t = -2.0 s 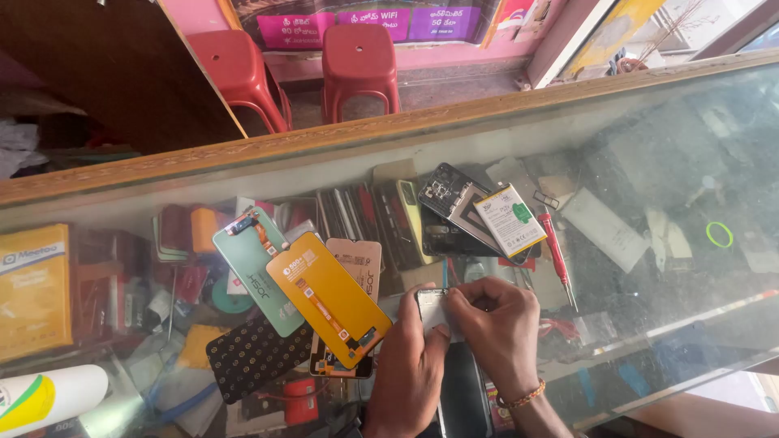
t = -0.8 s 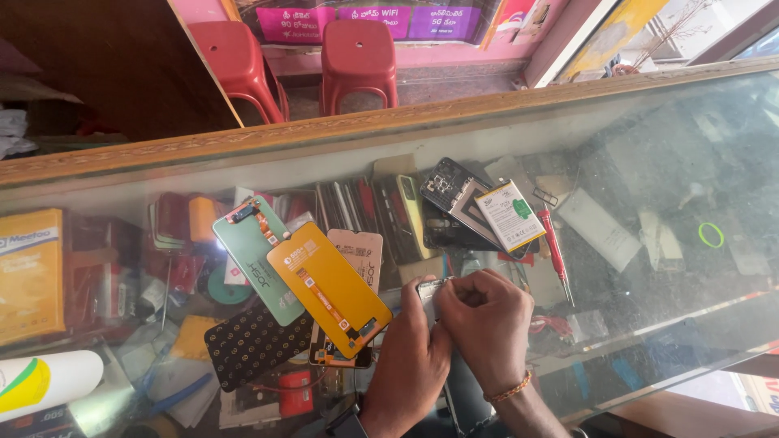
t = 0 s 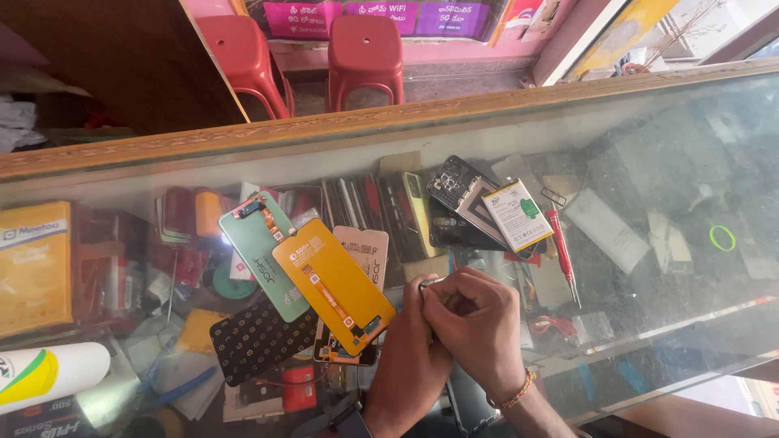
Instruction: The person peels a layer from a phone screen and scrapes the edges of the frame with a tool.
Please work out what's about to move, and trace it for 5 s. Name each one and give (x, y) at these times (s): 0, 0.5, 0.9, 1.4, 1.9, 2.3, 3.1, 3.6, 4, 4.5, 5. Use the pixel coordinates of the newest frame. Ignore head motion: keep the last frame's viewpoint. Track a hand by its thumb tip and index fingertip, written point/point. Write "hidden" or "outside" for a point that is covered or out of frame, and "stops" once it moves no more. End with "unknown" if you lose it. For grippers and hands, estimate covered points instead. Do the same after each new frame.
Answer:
phone frame with silver and black plate: (458, 355) (458, 350) (458, 351) (458, 346) (466, 308) (459, 320) (461, 324) (459, 326) (459, 323) (462, 321) (463, 313)
left hand: (454, 319)/(442, 278) (450, 314)/(436, 276) (452, 313)/(438, 278) (448, 315)/(434, 278) (460, 328)/(408, 263) (477, 360)/(437, 281) (483, 362)/(437, 293) (486, 361)/(430, 299) (487, 360)/(434, 297) (487, 358)/(438, 294) (491, 351)/(433, 291)
right hand: (429, 295)/(432, 293) (438, 294)/(438, 293) (441, 282)/(443, 284) (462, 277)/(465, 280) (516, 304)/(504, 295) (536, 279)/(533, 270) (501, 273)/(501, 270) (485, 281)/(489, 283) (483, 279)/(488, 279) (467, 286)/(471, 284) (433, 325)/(430, 309)

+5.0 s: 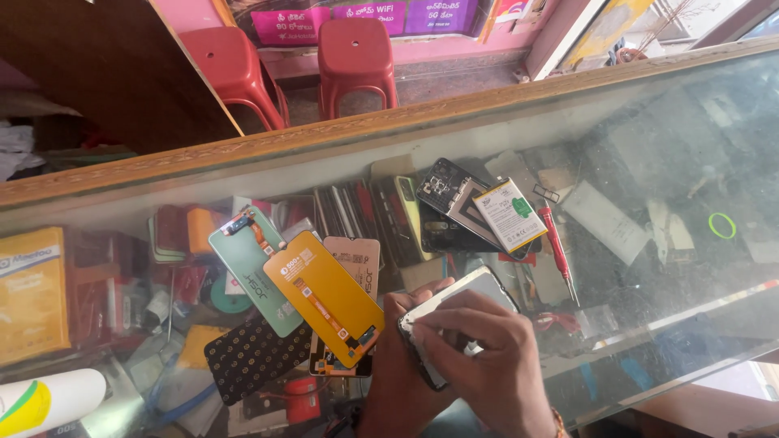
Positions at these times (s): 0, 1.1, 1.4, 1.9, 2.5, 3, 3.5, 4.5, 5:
phone frame with silver and black plate: (456, 324) (460, 324) (458, 322) (455, 322) (454, 324) (454, 328) (455, 334) stops
right hand: (425, 337)/(422, 321) (421, 338)/(424, 333) (415, 332)/(418, 323) (419, 320)/(424, 320) (445, 304)/(449, 306) (478, 277)/(481, 280) (478, 279)/(479, 283) (484, 282)/(485, 279) (483, 284)/(485, 280)

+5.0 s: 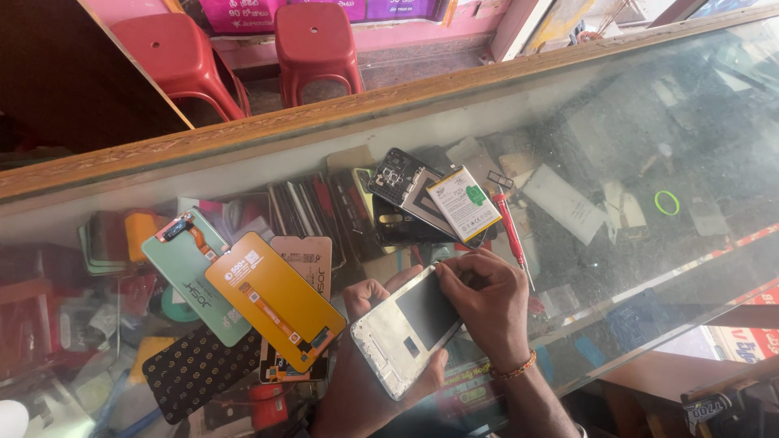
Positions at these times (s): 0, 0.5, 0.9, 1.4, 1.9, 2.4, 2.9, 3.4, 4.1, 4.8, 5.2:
phone frame with silver and black plate: (411, 328) (408, 328) (405, 319) (417, 312) (393, 329) (670, 437) outside (607, 397) outside outside hidden
left hand: (442, 351)/(390, 296) (439, 349)/(391, 298) (442, 336)/(392, 294) (452, 356)/(429, 273) (423, 370)/(370, 312) outside/(659, 392) outside/(775, 431) outside/(590, 352) outside outside unknown
right hand: (441, 271)/(444, 267) (442, 267)/(445, 266) (426, 275)/(433, 272) (407, 295)/(418, 291) (490, 315)/(489, 307) (726, 434)/(719, 424) outside outside/(685, 432) (620, 421)/(598, 402) outside outside

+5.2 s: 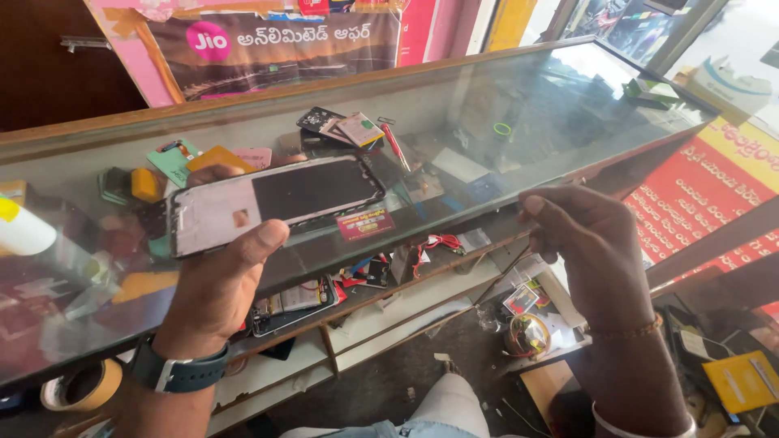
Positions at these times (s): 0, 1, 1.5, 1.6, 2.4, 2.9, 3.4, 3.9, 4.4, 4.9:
phone frame with silver and black plate: (275, 204) (175, 273) (189, 241) (205, 224) (329, 147) (336, 123) (336, 129) (333, 134) (338, 136) (339, 142)
blue-handled scraper tool: hidden (375, 251) (392, 234) (397, 230) (439, 188) (401, 110) (345, 127) (367, 115) (374, 115) (357, 123)
left hand: (279, 234)/(242, 175) (191, 301)/(139, 249) (209, 260)/(159, 218) (231, 250)/(193, 197) (348, 166)/(322, 136) (354, 133)/(323, 115) (344, 135)/(321, 131) (354, 137)/(326, 125) (359, 142)/(323, 131) (354, 141)/(327, 145)
right hand: (536, 203)/(525, 200) (380, 276)/(370, 268) (375, 235)/(373, 221) (382, 231)/(378, 218) (469, 175)/(459, 163) (396, 105)/(384, 113) (331, 132)/(330, 123) (356, 117)/(355, 107) (360, 116)/(360, 111) (342, 125)/(342, 119)

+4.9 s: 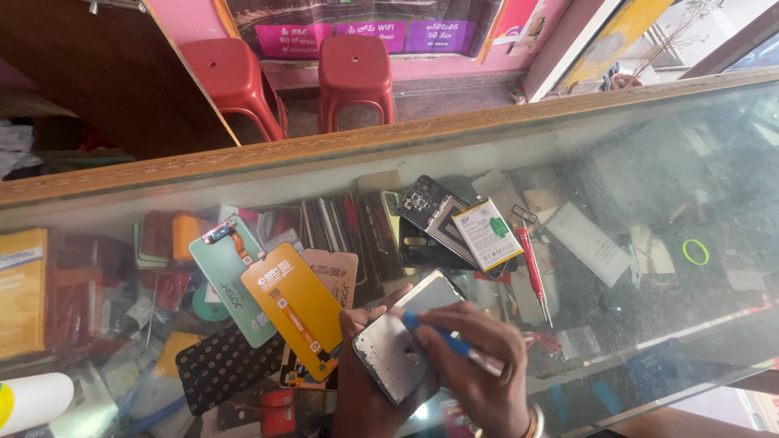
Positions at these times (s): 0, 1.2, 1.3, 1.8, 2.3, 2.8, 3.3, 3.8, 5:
phone frame with silver and black plate: (409, 336) (410, 333) (412, 335) (415, 329) (411, 331) (413, 334) (411, 342) (455, 341) (434, 368)
blue-handled scraper tool: (452, 342) (460, 326) (477, 306) (442, 343) (462, 312) (477, 297) (559, 294) (538, 276) (510, 299)
left hand: (438, 363)/(387, 317) (443, 359)/(386, 311) (445, 360)/(387, 314) (446, 365)/(390, 304) (441, 362)/(402, 303) (443, 359)/(391, 308) (441, 372)/(381, 320) (410, 321)/(383, 267) (438, 344)/(444, 289)
right hand: (424, 336)/(424, 318) (433, 318)/(434, 300) (450, 294)/(450, 279) (414, 338)/(411, 316) (437, 300)/(438, 285) (453, 290)/(454, 275) (529, 279)/(530, 249) (511, 288)/(506, 246) (459, 308)/(470, 272)

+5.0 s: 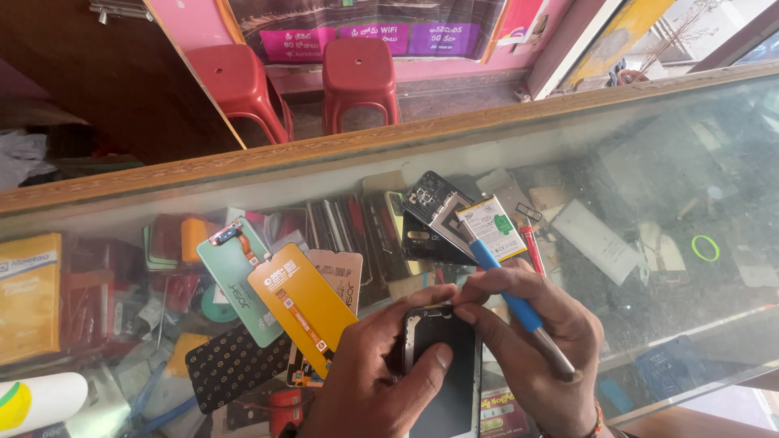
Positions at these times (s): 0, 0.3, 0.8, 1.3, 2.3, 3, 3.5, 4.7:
phone frame with silver and black plate: (442, 380) (441, 383) (386, 368) (402, 375) (405, 370) (400, 371) (401, 374) (412, 371)
blue-handled scraper tool: (520, 307) (523, 286) (509, 279) (493, 282) (436, 337) (417, 342) (418, 341) (442, 334)
left hand: (446, 355)/(451, 297) (442, 350)/(446, 287) (378, 312)/(362, 262) (393, 333)/(389, 293) (390, 321)/(382, 290) (382, 318)/(381, 291) (385, 318)/(383, 295) (397, 323)/(385, 296)
right hand: (466, 317)/(478, 279) (480, 302)/(485, 266) (468, 285)/(476, 256) (457, 297)/(462, 266) (407, 332)/(404, 312) (387, 324)/(390, 311) (391, 321)/(392, 308) (417, 326)/(417, 303)

